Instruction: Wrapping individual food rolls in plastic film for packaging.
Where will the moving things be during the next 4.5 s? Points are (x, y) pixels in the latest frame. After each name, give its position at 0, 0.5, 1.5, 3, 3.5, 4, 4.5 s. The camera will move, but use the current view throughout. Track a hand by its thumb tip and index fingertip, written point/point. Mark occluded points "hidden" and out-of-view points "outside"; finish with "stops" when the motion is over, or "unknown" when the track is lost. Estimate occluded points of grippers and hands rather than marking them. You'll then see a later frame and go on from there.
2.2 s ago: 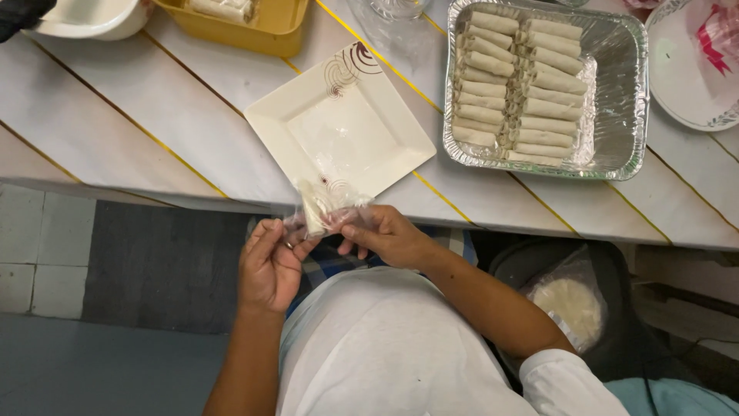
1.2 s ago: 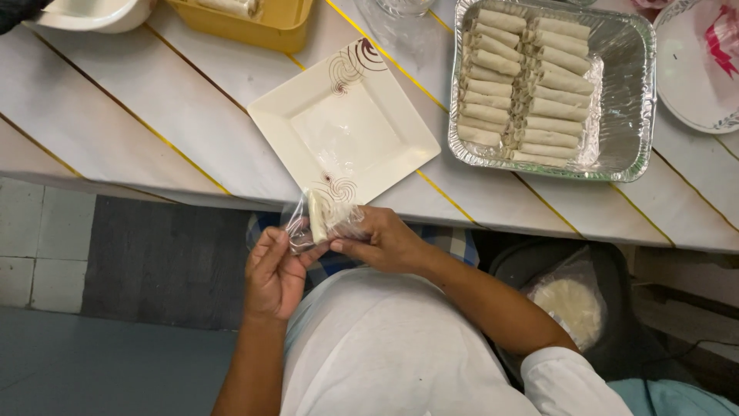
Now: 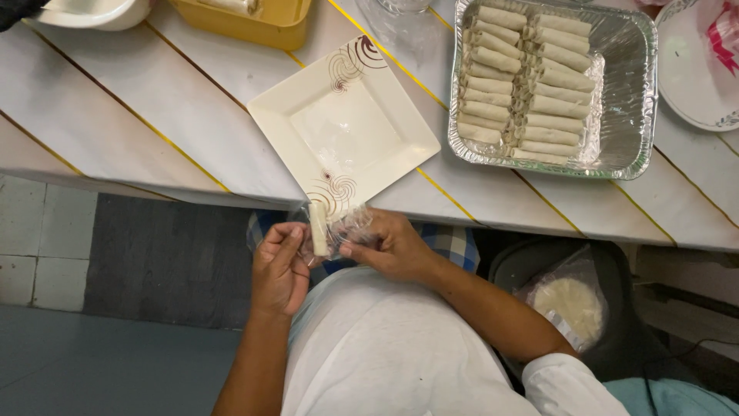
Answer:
clear plastic bag: (330, 230) (332, 243) (332, 251) (343, 170) (354, 147) (351, 140) (368, 160)
white spring roll: (319, 229) (314, 242) (309, 255) (324, 158) (348, 126) (344, 125) (359, 143)
left hand: (296, 231)/(299, 228) (290, 238)/(291, 242) (318, 256)/(302, 222) (318, 120)/(333, 115) (344, 120)/(325, 79) (368, 175)/(370, 167) (392, 198)/(390, 186)
right hand: (337, 248)/(352, 254) (339, 270)/(337, 274) (344, 282)/(340, 272) (356, 208)/(373, 201) (357, 189)/(364, 181) (352, 198)/(360, 182) (346, 209)/(357, 164)

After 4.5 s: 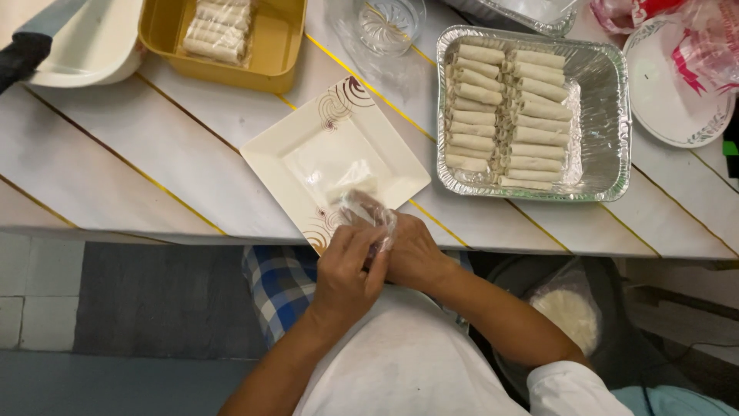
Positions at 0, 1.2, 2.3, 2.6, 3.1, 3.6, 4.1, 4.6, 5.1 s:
clear plastic bag: (361, 206) (368, 206) (372, 208) (376, 203) (390, 208) (430, 223) (415, 227) (398, 236) (397, 242)
white spring roll: (352, 190) (355, 193) (351, 194) (363, 189) (374, 198) (389, 244) (374, 238) (363, 239) (361, 245)
left hand: (387, 244)/(385, 231) (394, 255)/(391, 252) (407, 254)/(403, 253) (408, 255)/(396, 243) (386, 251)/(380, 236) (360, 247)/(382, 226) (390, 264)/(372, 224) (379, 251)/(365, 232) (375, 251)/(367, 219)
right hand: (343, 252)/(352, 208) (348, 241)/(366, 228) (372, 255)/(352, 206) (364, 256)/(354, 203) (377, 232)/(384, 226) (408, 253)/(413, 241) (387, 252)/(421, 250) (385, 248)/(378, 235) (384, 258)/(404, 270)

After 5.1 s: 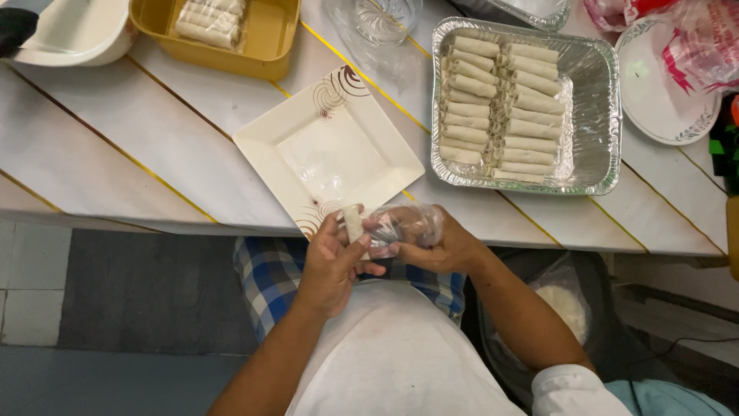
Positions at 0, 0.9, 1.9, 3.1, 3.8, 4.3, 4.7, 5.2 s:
clear plastic bag: (391, 229) (382, 234) (337, 192) stops
white spring roll: (356, 230) (350, 227) (311, 167) (309, 159) stops
white spring roll: (461, 155) (461, 155) (461, 155) (461, 155) (461, 155) (454, 157) (449, 158) (468, 134)
left hand: (369, 238)/(362, 207) (339, 220)/(342, 203) (322, 179)/(312, 149) (332, 181)/(319, 160) (331, 199)/(317, 185) (329, 201)/(316, 189) (330, 203)/(317, 192) (293, 199)/(281, 187)
right hand: (379, 242)/(398, 255) (384, 264)/(403, 266) (359, 229)/(372, 221) (445, 212)/(449, 193) (477, 157)/(480, 161) (476, 156)/(476, 155) (461, 169)/(469, 155) (475, 143)/(483, 130)

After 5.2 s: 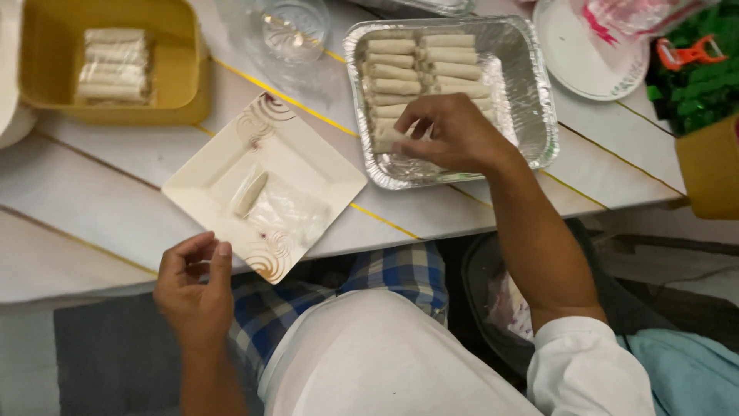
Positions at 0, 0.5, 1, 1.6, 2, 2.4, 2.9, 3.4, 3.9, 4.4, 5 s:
white spring roll: (395, 139) (255, 197) stops
left hand: (224, 245)/(210, 236) (202, 257)/(187, 252) (206, 260)/(191, 255) (252, 228)/(227, 222) (252, 226)/(227, 224) (253, 228)/(229, 227) (252, 230)/(227, 224) (249, 224)/(227, 224) (250, 225)/(224, 223) (253, 229)/(226, 225) (256, 236)/(224, 229)
right hand: (396, 150)/(401, 136) (246, 196)/(252, 190) (265, 209)/(244, 176) (285, 198)/(281, 181) (283, 191)/(274, 176) (281, 195)/(270, 166) (282, 193)/(263, 158) (271, 186)/(262, 153) (272, 187)/(263, 155) (273, 200)/(254, 178) (277, 196)/(251, 153)

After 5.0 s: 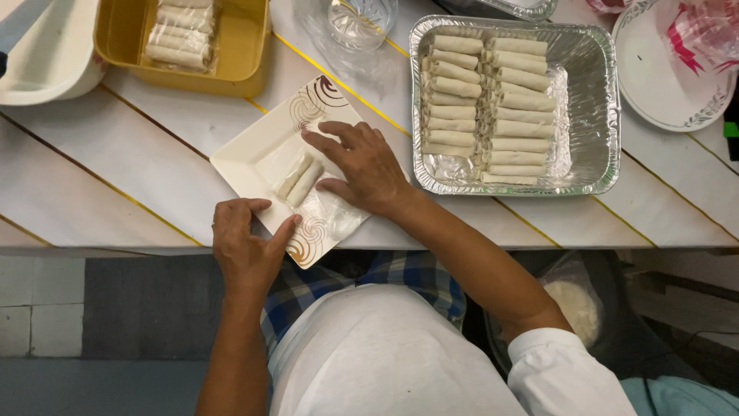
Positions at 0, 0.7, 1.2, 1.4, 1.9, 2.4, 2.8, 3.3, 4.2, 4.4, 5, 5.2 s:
white spring roll: (305, 184) (301, 190) (334, 170) (345, 178) (376, 225) (365, 239) (367, 228) (361, 231) (350, 218) (348, 217) (336, 216) (331, 214)
left hand: (296, 219)/(267, 207) (299, 231)/(269, 224) (338, 235)/(315, 224) (342, 231)/(322, 220) (331, 231)/(330, 224) (334, 228)/(333, 232) (327, 228)/(324, 229) (345, 230)/(343, 227) (357, 248)/(352, 249) (356, 250)/(352, 252) (361, 253)/(358, 255) (367, 258)/(364, 260)
right hand: (321, 182)/(305, 136) (308, 188)/(309, 180) (336, 179)/(330, 166) (353, 183)/(346, 174) (382, 237)/(379, 217) (372, 250)/(368, 227) (371, 238)/(373, 213) (352, 236)/(355, 194) (349, 219)/(361, 201) (352, 219)/(361, 203) (354, 234)/(350, 200) (347, 244)/(348, 200)

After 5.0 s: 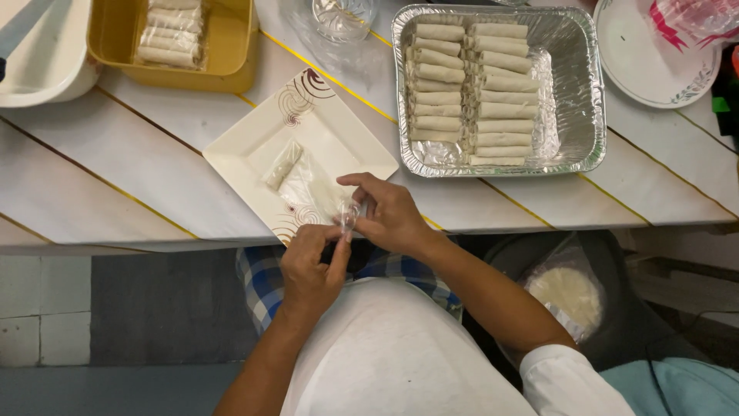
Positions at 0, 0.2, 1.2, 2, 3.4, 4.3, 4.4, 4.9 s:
white spring roll: (324, 199) (320, 197) (310, 196) (311, 193) (304, 176) stops
left hand: (349, 232)/(346, 234) (355, 236)/(352, 238) (301, 176)/(276, 151) (292, 178)/(278, 147) (286, 190)/(271, 167) (365, 221)/(354, 213) (364, 227)/(346, 207) (286, 177)/(273, 144)
right hand: (343, 216)/(338, 183) (337, 226)/(336, 183) (360, 187)/(372, 184) (361, 222)/(344, 213) (328, 210)/(326, 203) (343, 239)/(343, 239) (335, 232)/(336, 230) (329, 229)/(312, 208)

